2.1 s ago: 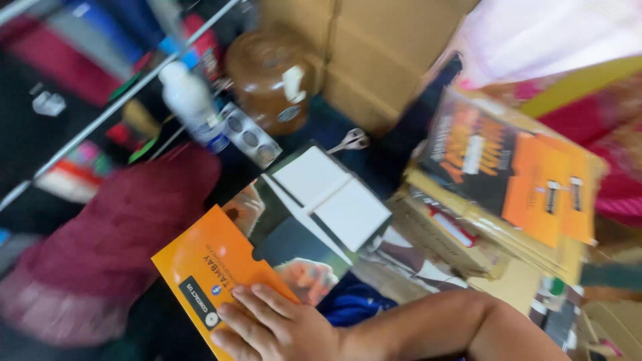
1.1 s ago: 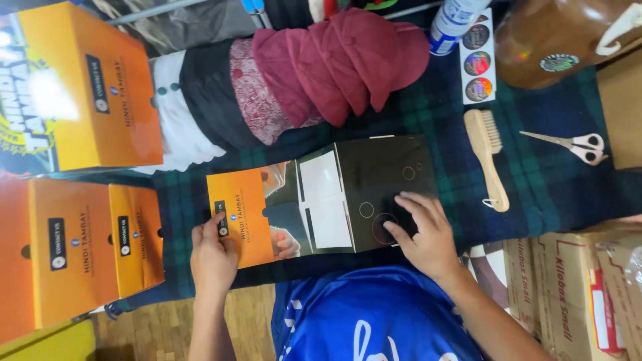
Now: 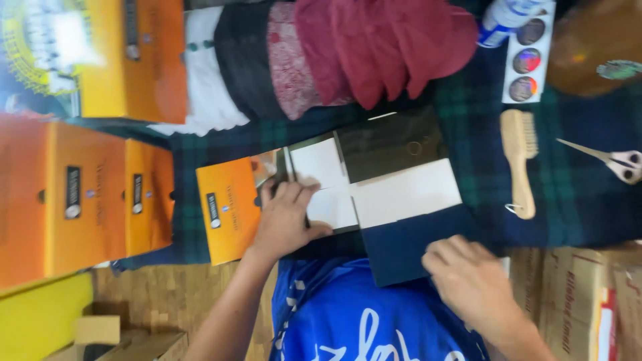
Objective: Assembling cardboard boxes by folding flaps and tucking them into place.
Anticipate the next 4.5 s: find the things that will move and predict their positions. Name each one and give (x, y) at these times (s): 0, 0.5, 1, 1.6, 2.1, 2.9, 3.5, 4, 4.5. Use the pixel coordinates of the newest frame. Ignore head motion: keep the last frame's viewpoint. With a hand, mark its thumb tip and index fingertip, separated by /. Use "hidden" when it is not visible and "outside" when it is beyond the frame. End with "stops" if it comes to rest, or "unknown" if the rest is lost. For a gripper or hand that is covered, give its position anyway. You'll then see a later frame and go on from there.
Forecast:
flat orange and black cardboard box: (351, 196) (368, 192) (356, 190) (375, 193) (376, 197) (373, 196) (374, 202) stops
left hand: (331, 232)/(318, 187) (393, 275)/(380, 206) (369, 296)/(379, 221) (370, 282)/(375, 220) (381, 284)/(375, 221) (367, 237)/(368, 218) (367, 232)/(372, 220) (360, 246)/(355, 217) (365, 248)/(374, 222)
right hand: (429, 271)/(429, 263) (452, 216)/(476, 191) (437, 200)/(410, 205) (517, 186)/(526, 178) (474, 227)/(435, 227) (444, 225)/(457, 221) (417, 252)/(432, 236) (421, 250)/(447, 236) (458, 249)/(463, 231)

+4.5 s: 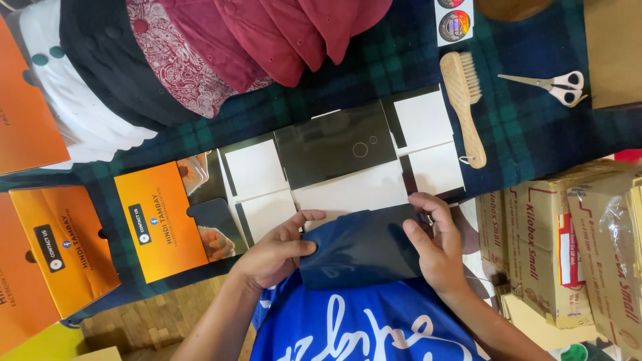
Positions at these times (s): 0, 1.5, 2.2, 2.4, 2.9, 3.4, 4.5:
flat orange and black cardboard box: (321, 196) (323, 185) (324, 190) (324, 189) (322, 189) (321, 191) (308, 185)
left hand: (316, 245)/(323, 211) (312, 115)/(266, 85) (312, 118)/(309, 98) (315, 124)/(308, 103) (305, 137)/(300, 99) (303, 141)/(295, 89) (270, 211)/(250, 159)
right hand: (410, 221)/(413, 199) (353, 242)/(325, 166) (362, 241)/(327, 176) (359, 241)/(326, 178) (361, 240)/(326, 176) (359, 238)/(325, 177) (322, 194)/(337, 153)

